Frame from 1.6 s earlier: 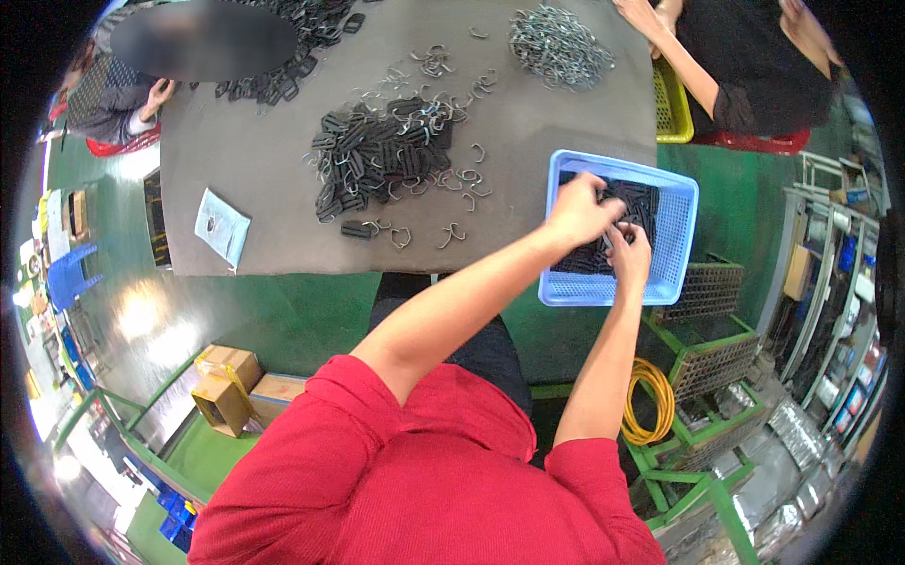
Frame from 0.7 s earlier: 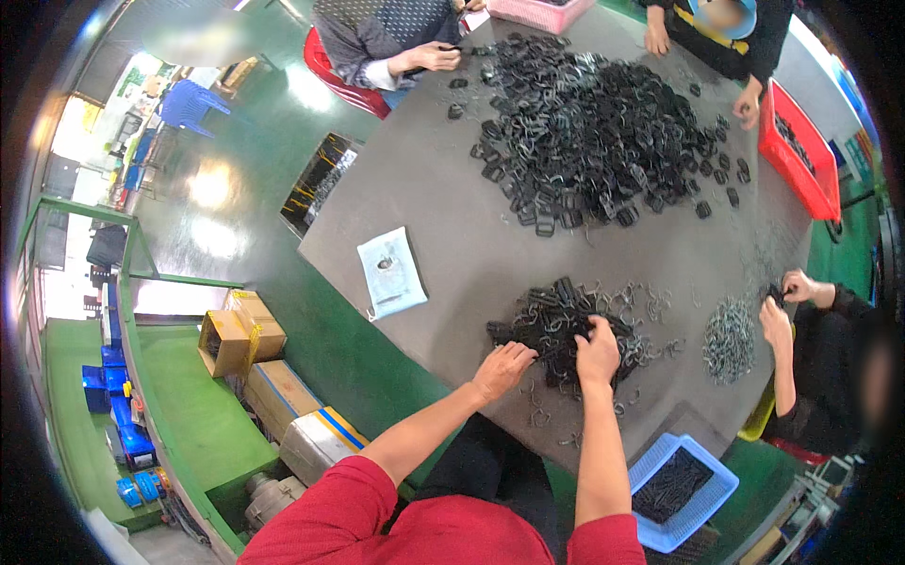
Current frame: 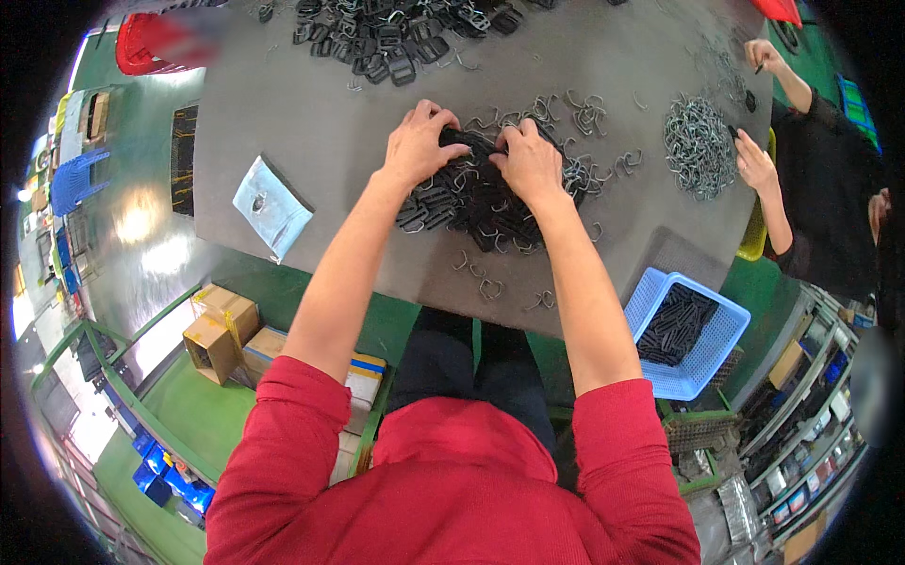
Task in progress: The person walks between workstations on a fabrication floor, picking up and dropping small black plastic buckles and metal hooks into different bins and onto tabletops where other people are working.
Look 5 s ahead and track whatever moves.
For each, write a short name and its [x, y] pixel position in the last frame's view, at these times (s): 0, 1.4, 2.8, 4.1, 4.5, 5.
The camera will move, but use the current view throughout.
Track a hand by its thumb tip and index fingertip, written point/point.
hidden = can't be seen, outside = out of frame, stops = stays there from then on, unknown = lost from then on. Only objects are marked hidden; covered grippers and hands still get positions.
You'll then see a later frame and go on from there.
handful of black plastic buckles: [505, 141] [445, 109] [516, 172] hidden [567, 215] [584, 215]
handful of black plastic buckles: [450, 137] [364, 181] [393, 205] hidden [503, 149] [531, 147]
left hand: [460, 146]/[451, 123] [390, 156]/[394, 145] [396, 216]/[386, 192] [529, 173]/[528, 155] [511, 155]/[509, 152] [538, 160]/[528, 140]
right hand: [496, 155]/[507, 142] [447, 122]/[450, 108] [508, 190]/[518, 173] [573, 240]/[584, 238] [559, 212]/[565, 204] [581, 210]/[584, 210]

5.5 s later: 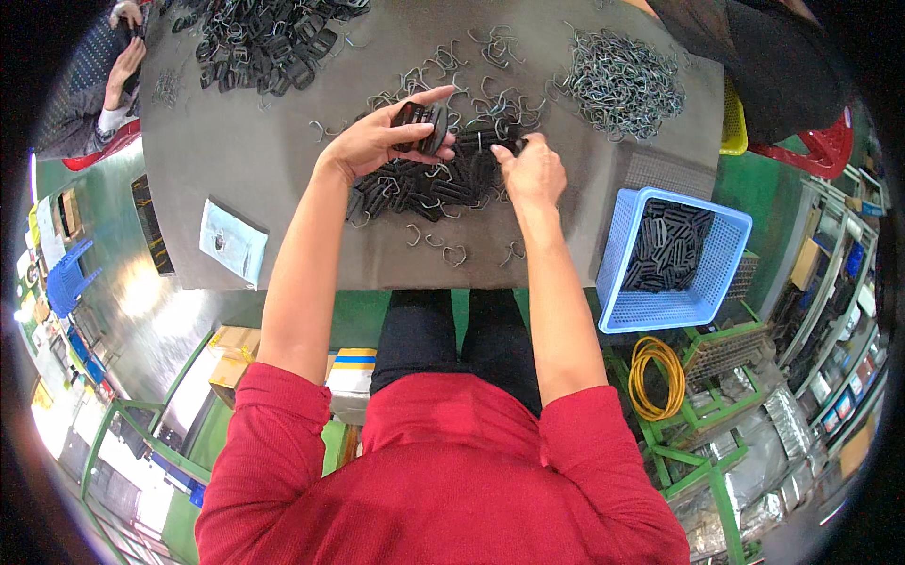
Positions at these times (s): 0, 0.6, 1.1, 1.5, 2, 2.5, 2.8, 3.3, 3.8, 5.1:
handful of black plastic buckles: [515, 147] [537, 170] [528, 171] [462, 156] [554, 174] [664, 260] hidden hidden hidden hidden
handful of black plastic buckles: [421, 127] [460, 116] [403, 106] [396, 144] [453, 144] [460, 131] [454, 127] [355, 154] [360, 124] [368, 145]
handful of black plastic buckles: hidden hidden hidden hidden hidden hidden hidden [482, 163] [445, 148] hidden
left hand: [433, 124]/[449, 99] [467, 130]/[444, 111] [425, 110]/[418, 102] [410, 118]/[407, 126] [460, 151]/[449, 134] [467, 142]/[455, 122] [466, 142]/[451, 120] [348, 143]/[359, 142] [383, 120]/[382, 105] [379, 139]/[378, 126]
right hand: [499, 147]/[527, 142] [516, 161]/[514, 151] [520, 178]/[530, 160] [460, 171]/[486, 158] [541, 162]/[547, 160] [658, 252]/[661, 247] [632, 226]/[653, 210] [478, 174]/[491, 170] [446, 160]/[454, 141] [426, 77]/[454, 75]

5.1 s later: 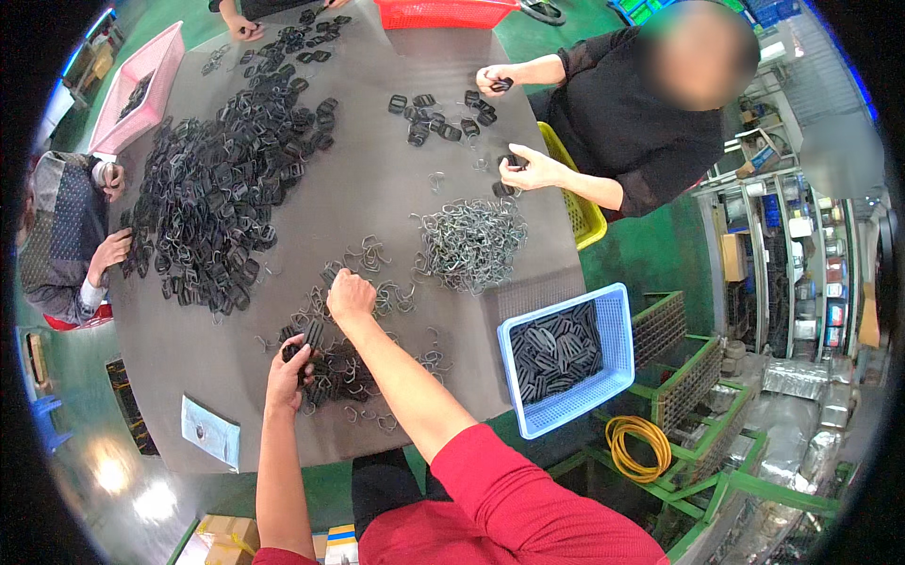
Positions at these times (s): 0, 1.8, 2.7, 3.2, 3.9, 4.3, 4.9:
handful of black plastic buckles: [298, 353] [289, 307] [301, 360] [270, 376] [258, 396] [279, 416] [290, 397]
handful of black plastic buckles: hidden [310, 314] [359, 344] [348, 345] [351, 361] [309, 364] [338, 366]
left hand: [304, 347]/[302, 337] [297, 309]/[275, 293] [305, 360]/[291, 359] [267, 360]/[271, 363] [243, 380]/[248, 366] [267, 391]/[271, 386] [292, 392]/[283, 392]
right hand: [326, 289]/[346, 283] [313, 322]/[312, 297] [362, 345]/[367, 339] [344, 353]/[334, 337] [339, 365]/[329, 359] [316, 362]/[320, 355] [324, 399]/[318, 387]

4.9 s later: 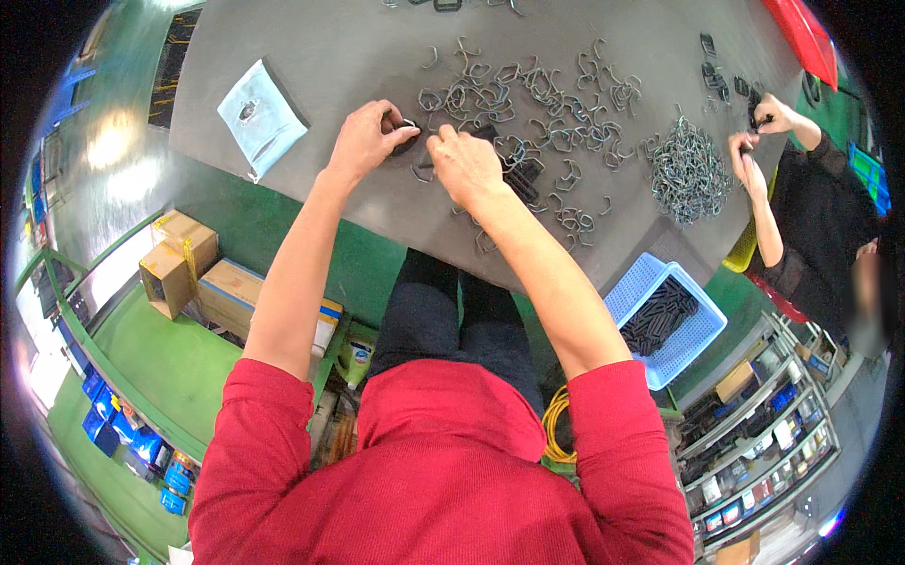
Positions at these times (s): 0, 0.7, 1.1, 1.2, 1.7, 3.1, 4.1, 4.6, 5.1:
handful of black plastic buckles: [403, 136] [422, 168] [475, 170] [480, 166] [508, 171] [446, 117] [590, 216] hidden hidden
handful of black plastic buckles: [493, 148] [518, 178] [533, 178] [539, 181] [640, 305] hidden hidden hidden hidden
handful of black plastic buckles: hidden hidden hidden hidden hidden [513, 171] [622, 260] hidden hidden
left hand: [413, 132]/[398, 124] [450, 151]/[452, 143] [494, 179]/[471, 172] [498, 179]/[478, 174] [536, 163]/[523, 172] [461, 112]/[463, 114] [602, 226]/[585, 216] [665, 193]/[672, 183] [710, 151]/[718, 142]
right hand: [439, 166]/[443, 149] [514, 188]/[534, 175] [527, 190]/[548, 181] [537, 194]/[553, 189] [635, 300]/[630, 300] [517, 187]/[526, 165] [616, 268]/[622, 256] [703, 294]/[718, 296] [714, 200]/[713, 207]

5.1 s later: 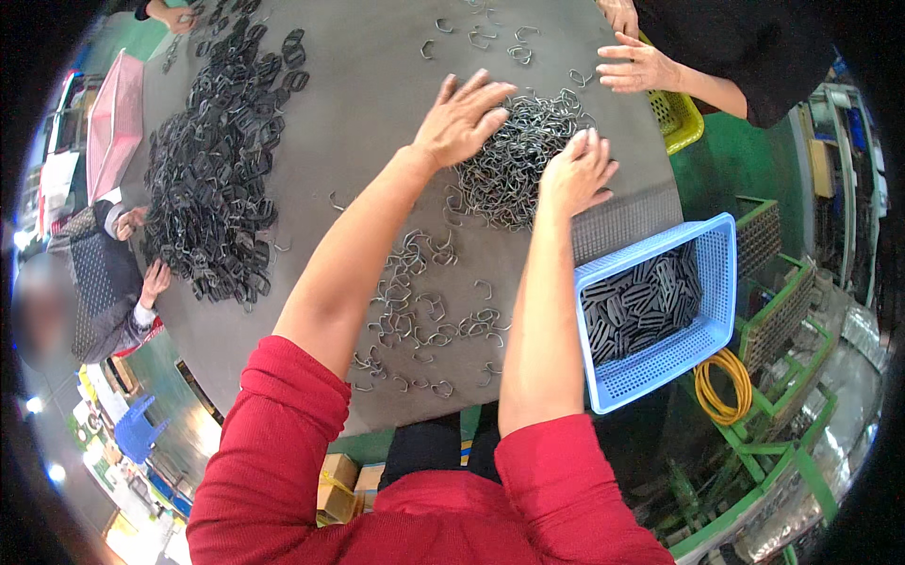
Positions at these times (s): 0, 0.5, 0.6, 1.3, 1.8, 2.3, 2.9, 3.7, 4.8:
large heap of metal hooks: [518, 160] [450, 228] [440, 232] [435, 271] [418, 331] [257, 384] [166, 406] [229, 376] hidden
left hand: [505, 114]/[509, 87] [403, 229]/[411, 203] [354, 214]/[357, 187] [403, 245]/[421, 222] [352, 340]/[360, 299] [226, 413]/[213, 383] [166, 428]/[158, 414] [216, 390]/[218, 385] [263, 410]/[245, 406]
right hand: [578, 133]/[592, 131] [526, 164]/[528, 153] [552, 165]/[557, 152] [454, 252]/[461, 218] [413, 307]/[393, 272] [237, 359]/[228, 350] [154, 402]/[156, 388] [214, 370]/[211, 356] [499, 145]/[530, 122]

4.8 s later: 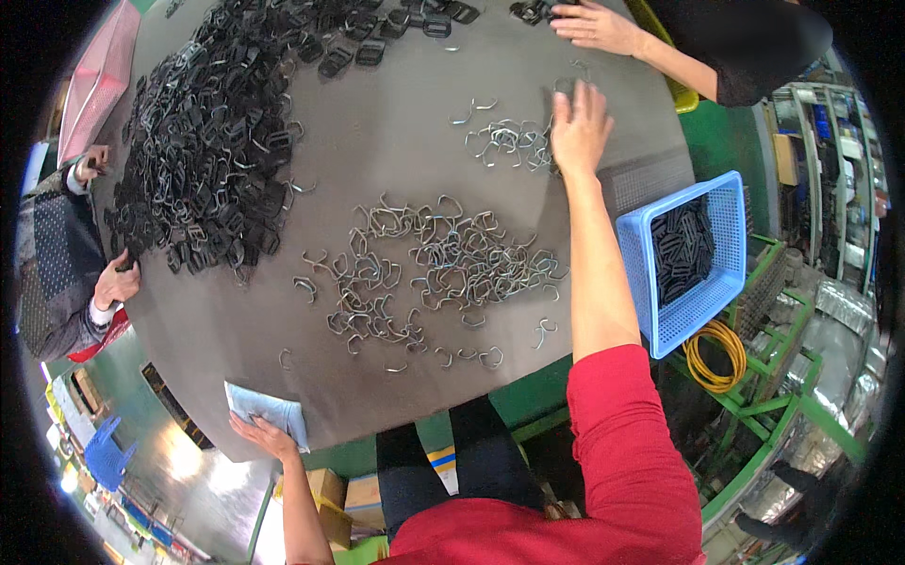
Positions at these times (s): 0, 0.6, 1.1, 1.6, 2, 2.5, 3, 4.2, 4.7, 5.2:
light blue pouch: [269, 414] [269, 414] [269, 414] [269, 414] [269, 414] [269, 414] [269, 414] [274, 405] [286, 450] [298, 486]
small heap of metal hooks: [424, 268] [424, 268] [424, 268] [424, 268] [433, 276] [429, 270] [372, 308] [271, 325] [272, 305] [211, 374]
right hand: [556, 99]/[582, 83] [517, 90]/[536, 65] [441, 85]/[455, 48] [349, 201]/[330, 163] [370, 297]/[347, 273] [563, 269]/[591, 247] [358, 303]/[364, 268] [253, 346]/[241, 314] [258, 370]/[216, 337] [207, 411]/[179, 407]

